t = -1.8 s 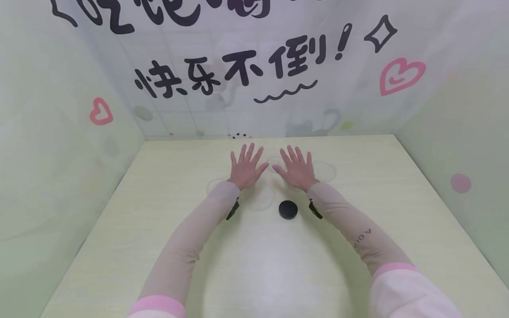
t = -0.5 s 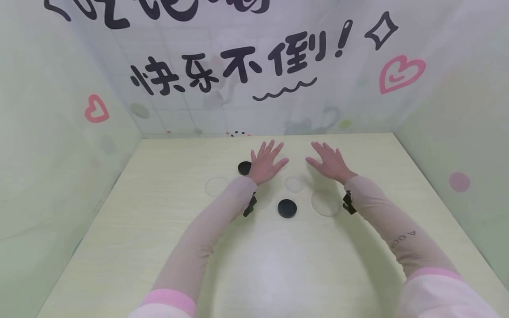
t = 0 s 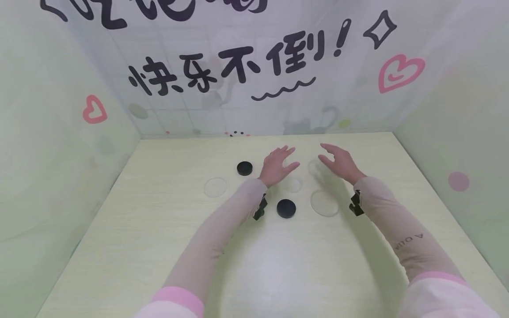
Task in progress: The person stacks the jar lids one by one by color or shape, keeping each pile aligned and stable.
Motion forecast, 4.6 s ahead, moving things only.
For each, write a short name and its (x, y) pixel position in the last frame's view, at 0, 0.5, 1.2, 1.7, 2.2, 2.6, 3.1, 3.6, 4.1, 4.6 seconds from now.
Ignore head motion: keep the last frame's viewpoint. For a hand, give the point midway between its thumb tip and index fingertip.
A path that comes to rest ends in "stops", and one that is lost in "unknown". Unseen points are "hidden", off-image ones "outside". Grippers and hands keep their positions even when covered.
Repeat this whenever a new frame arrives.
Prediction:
left hand: (298, 155) (308, 159) (313, 160) (319, 160) (321, 162) (318, 165) (317, 168) stops
right hand: (323, 150) (332, 154) (335, 161) (335, 164) (336, 166) (336, 167) (337, 168) stops

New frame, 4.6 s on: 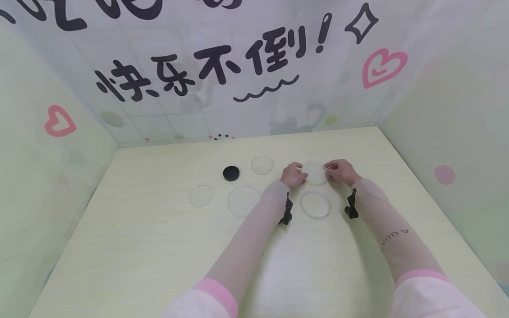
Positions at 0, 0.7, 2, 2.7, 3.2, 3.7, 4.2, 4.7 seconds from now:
large frosted plastic lid: (315, 173) (313, 171) (299, 160) (276, 164) (260, 172) (247, 185) (243, 192) (241, 195)
left hand: (308, 170) (306, 166) (290, 154) (265, 159) (248, 168) (236, 180) (231, 187) (230, 191)
right hand: (328, 170) (328, 167) (315, 158) (291, 162) (276, 169) (262, 177) (256, 183) (254, 186)

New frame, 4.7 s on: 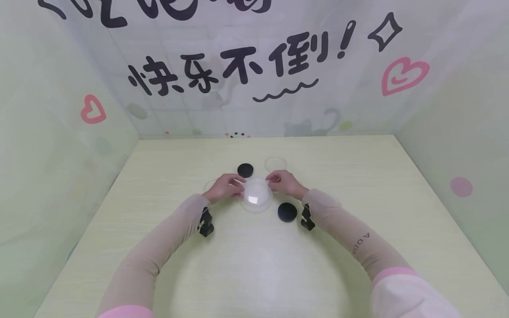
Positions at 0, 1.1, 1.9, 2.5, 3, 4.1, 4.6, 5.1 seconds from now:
left hand: (245, 187) (245, 192) (245, 192) (245, 191) (246, 187) (237, 165) (224, 164) (218, 170)
right hand: (269, 183) (267, 187) (267, 187) (267, 187) (267, 185) (291, 167) (276, 167) (250, 170)

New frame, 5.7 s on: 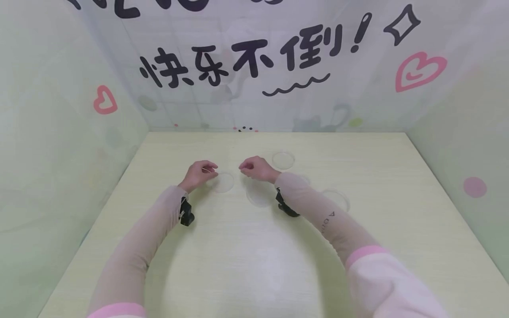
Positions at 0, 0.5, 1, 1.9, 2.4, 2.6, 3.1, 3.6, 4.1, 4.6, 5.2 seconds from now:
medium frosted plastic lid: (222, 182) (222, 182) (222, 182) (222, 182) (223, 180) (223, 176) (233, 168) (250, 171) (261, 180) (263, 186) (263, 188)
left hand: (217, 171) (212, 175) (212, 177) (212, 177) (212, 173) (212, 168) (223, 163) (239, 167) (251, 176) (254, 183) (254, 184)
right hand: (241, 170) (234, 171) (233, 175) (233, 177) (233, 173) (235, 169) (245, 162) (260, 165) (272, 173) (274, 179) (273, 181)

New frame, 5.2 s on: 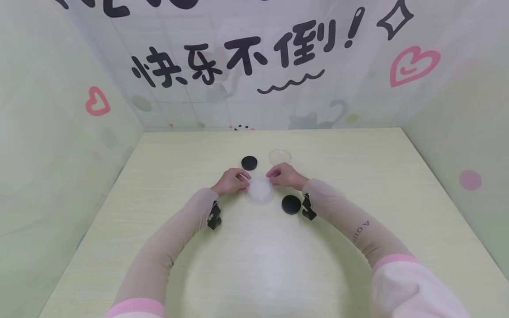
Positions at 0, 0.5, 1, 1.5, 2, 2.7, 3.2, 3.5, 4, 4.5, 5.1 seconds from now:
left hand: (250, 183) (251, 183) (250, 179) (256, 172) (277, 168) (307, 173) (321, 184) (324, 189) stops
right hand: (270, 179) (269, 179) (268, 176) (278, 169) (292, 166) (323, 164) (337, 173) (341, 181) (342, 186) stops

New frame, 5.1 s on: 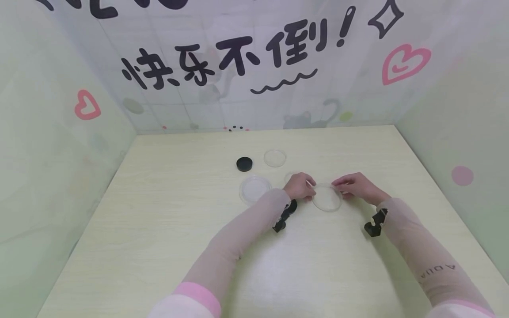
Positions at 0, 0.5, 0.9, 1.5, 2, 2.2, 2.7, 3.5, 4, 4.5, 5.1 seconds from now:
large clear plastic lid: (326, 197) (320, 190) (308, 183) (281, 179) (260, 183) (256, 185) stops
left hand: (317, 190) (312, 182) (300, 175) (271, 171) (252, 174) (247, 175) (244, 178) (245, 179) (243, 176) (250, 166) (265, 153)
right hand: (337, 187) (333, 179) (321, 172) (291, 168) (272, 172) (267, 173) (264, 177) (265, 177) (266, 175) (273, 162) (279, 151)

